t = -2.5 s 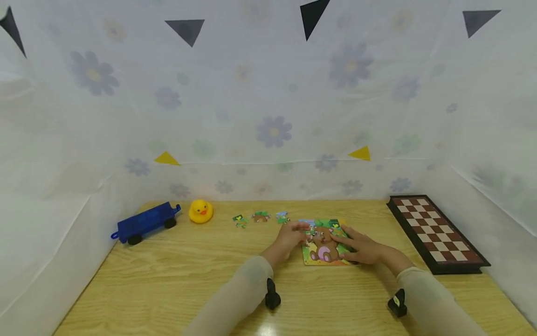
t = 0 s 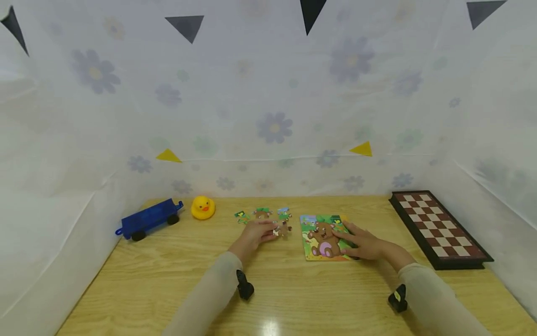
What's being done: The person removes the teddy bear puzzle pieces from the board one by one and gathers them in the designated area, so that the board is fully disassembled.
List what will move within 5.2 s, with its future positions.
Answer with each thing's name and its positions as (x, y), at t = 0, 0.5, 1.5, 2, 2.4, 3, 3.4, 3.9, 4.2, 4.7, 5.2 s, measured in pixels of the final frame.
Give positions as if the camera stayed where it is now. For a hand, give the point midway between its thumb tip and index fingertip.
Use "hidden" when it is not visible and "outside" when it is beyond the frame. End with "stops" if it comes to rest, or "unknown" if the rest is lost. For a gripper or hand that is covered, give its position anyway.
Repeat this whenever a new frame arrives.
brown and cream puzzle piece with bear paw: (283, 230) (250, 226) (223, 227) stops
left hand: (280, 224) (246, 221) (218, 221) (216, 221) (220, 218) (236, 216) (250, 215) (274, 213) (290, 216) (311, 223) (318, 228)

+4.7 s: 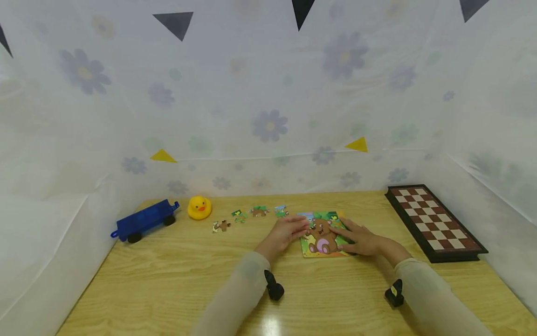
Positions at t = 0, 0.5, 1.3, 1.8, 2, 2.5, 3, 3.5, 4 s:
left hand: (308, 221) (315, 225) (319, 223) (317, 221) unknown

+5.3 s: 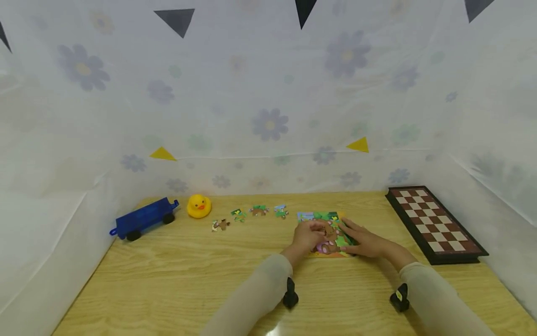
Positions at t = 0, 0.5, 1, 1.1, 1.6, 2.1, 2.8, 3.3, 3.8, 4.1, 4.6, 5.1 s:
brown puzzle piece with bear chest: (330, 236) (332, 237) (332, 236) (332, 236) (334, 236) (337, 236) (304, 225) (278, 230) (284, 230) stops
left hand: (329, 233) (335, 238) (333, 238) (333, 237) (333, 236) (336, 230) (303, 221) (278, 222) (284, 222) (285, 223) (286, 222) (304, 221)

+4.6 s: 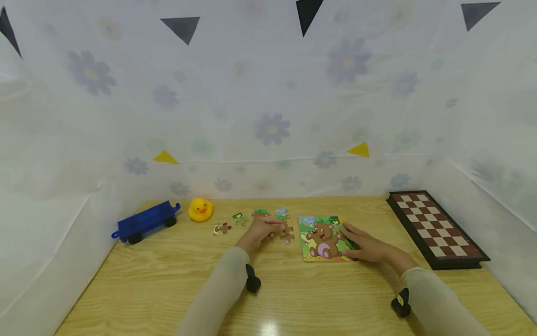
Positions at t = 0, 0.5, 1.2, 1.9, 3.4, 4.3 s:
left hand: (287, 225) (306, 224) (328, 231) (331, 234) (333, 233) (335, 231)

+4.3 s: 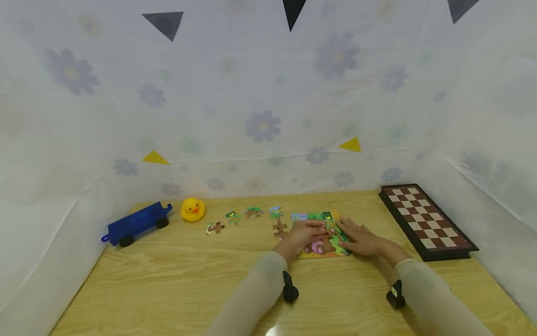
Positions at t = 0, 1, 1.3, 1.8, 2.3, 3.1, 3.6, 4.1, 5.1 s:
green and brown puzzle piece with bear arm: (331, 229) (331, 229) (331, 229) (327, 228) (301, 230) (264, 229) (261, 231) stops
left hand: (328, 227) (331, 228) (331, 228) (324, 225) (297, 226) (259, 225) (258, 226) (256, 226) (286, 228)

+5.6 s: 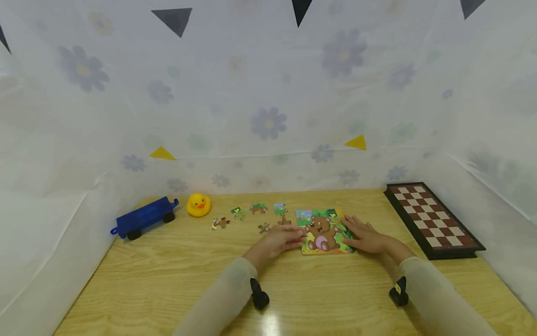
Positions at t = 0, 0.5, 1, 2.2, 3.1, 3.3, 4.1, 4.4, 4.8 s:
yellow corner puzzle piece with bear foot: (312, 244) (312, 244) (312, 244) (312, 243) (315, 241) (315, 242) (315, 242) (313, 249) (295, 248)
left hand: (306, 232) (309, 233) (310, 234) (310, 228) (316, 237) (316, 238) (313, 241) (311, 244) (294, 243)

